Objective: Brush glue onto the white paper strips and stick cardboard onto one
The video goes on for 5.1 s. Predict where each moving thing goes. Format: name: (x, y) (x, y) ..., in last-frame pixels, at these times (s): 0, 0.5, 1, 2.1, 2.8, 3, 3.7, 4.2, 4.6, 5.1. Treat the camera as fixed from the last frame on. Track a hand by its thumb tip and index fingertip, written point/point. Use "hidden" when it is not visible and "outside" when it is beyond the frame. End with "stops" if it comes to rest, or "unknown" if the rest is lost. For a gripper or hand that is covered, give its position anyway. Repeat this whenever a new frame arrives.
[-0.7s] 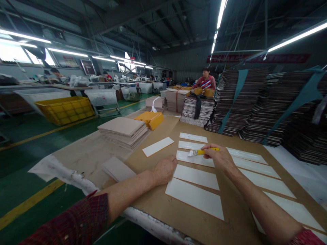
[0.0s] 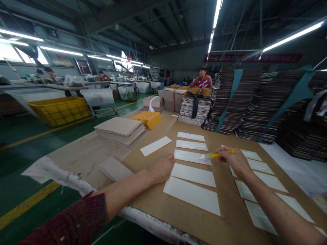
yellow-handled glue brush: (217, 155) (216, 148) (199, 166) (212, 173) (228, 178) (235, 177) (225, 171) (215, 190) (231, 184) (202, 176)
right hand: (217, 152)/(215, 152) (218, 146)/(217, 146) (201, 162)/(200, 162) (213, 170)/(210, 170) (229, 174)/(226, 174) (237, 174)/(234, 174) (225, 169)/(223, 168) (220, 201)/(208, 195) (234, 191)/(226, 184) (203, 180)/(197, 178)

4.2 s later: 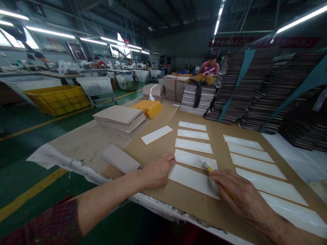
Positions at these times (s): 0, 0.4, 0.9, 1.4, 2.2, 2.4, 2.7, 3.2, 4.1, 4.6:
yellow-handled glue brush: (216, 176) (232, 171) (203, 163) (205, 161) (197, 154) (199, 153) (196, 160) (213, 167) (194, 158) (232, 168)
right hand: (220, 186)/(209, 180) (235, 177)/(228, 171) (204, 167)/(198, 164) (205, 163)/(202, 166) (197, 157)/(195, 154) (199, 156)/(197, 154) (197, 164)/(194, 162) (214, 171)/(211, 170) (195, 156)/(194, 162) (234, 165)/(231, 169)

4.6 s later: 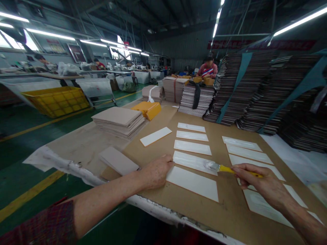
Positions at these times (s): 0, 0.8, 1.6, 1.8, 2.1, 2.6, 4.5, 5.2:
yellow-handled glue brush: (231, 170) (236, 159) (241, 168) (239, 170) (222, 163) (195, 177) (232, 202) (236, 204)
left hand: (165, 175)/(174, 171) (165, 174)/(174, 171) (164, 173)/(176, 170) (165, 174)/(177, 170) (163, 176)/(175, 171) (156, 204)/(170, 191) (159, 192)/(168, 186) (159, 193)/(168, 187)
right hand: (233, 167)/(230, 171) (239, 158)/(237, 160) (245, 163)/(244, 167) (239, 165)/(239, 170) (226, 160)/(225, 163) (199, 171)/(197, 178) (237, 200)/(238, 208) (243, 203)/(246, 213)

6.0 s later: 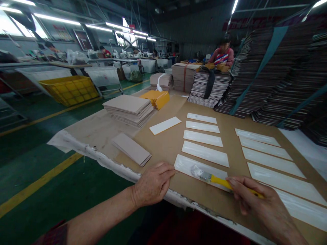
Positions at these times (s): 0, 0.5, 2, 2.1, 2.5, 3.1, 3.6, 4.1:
yellow-handled glue brush: (224, 183) hidden (251, 192) (246, 189) (204, 171) (258, 195) (214, 181) (239, 190)

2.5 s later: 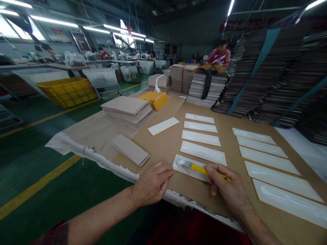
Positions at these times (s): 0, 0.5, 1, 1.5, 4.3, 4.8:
yellow-handled glue brush: (202, 170) (255, 192) (212, 180) (236, 188) hidden outside
right hand: (208, 166)/(208, 176) (264, 191)/(261, 192) (220, 176)/(217, 183) (246, 185)/(241, 191) unknown

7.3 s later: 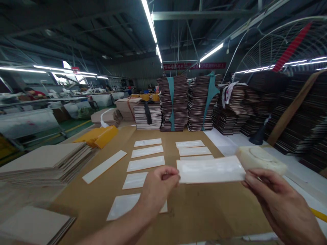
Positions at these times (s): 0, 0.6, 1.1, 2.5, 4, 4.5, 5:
white paper strip: (211, 170) (186, 135) (186, 136) (186, 139) stops
white paper strip: (197, 158) (197, 158) (197, 158) (199, 203) (217, 206) stops
grey cardboard piece: (33, 227) (33, 227) (33, 227) (33, 227) (89, 228) outside outside
left hand: (180, 176)/(178, 174) (174, 134)/(173, 136) (175, 138)/(175, 139) (191, 241)/(187, 226) outside/(95, 218) outside outside/(193, 243)
right hand: (246, 175)/(249, 172) (199, 129)/(199, 132) (201, 133)/(202, 134) unknown

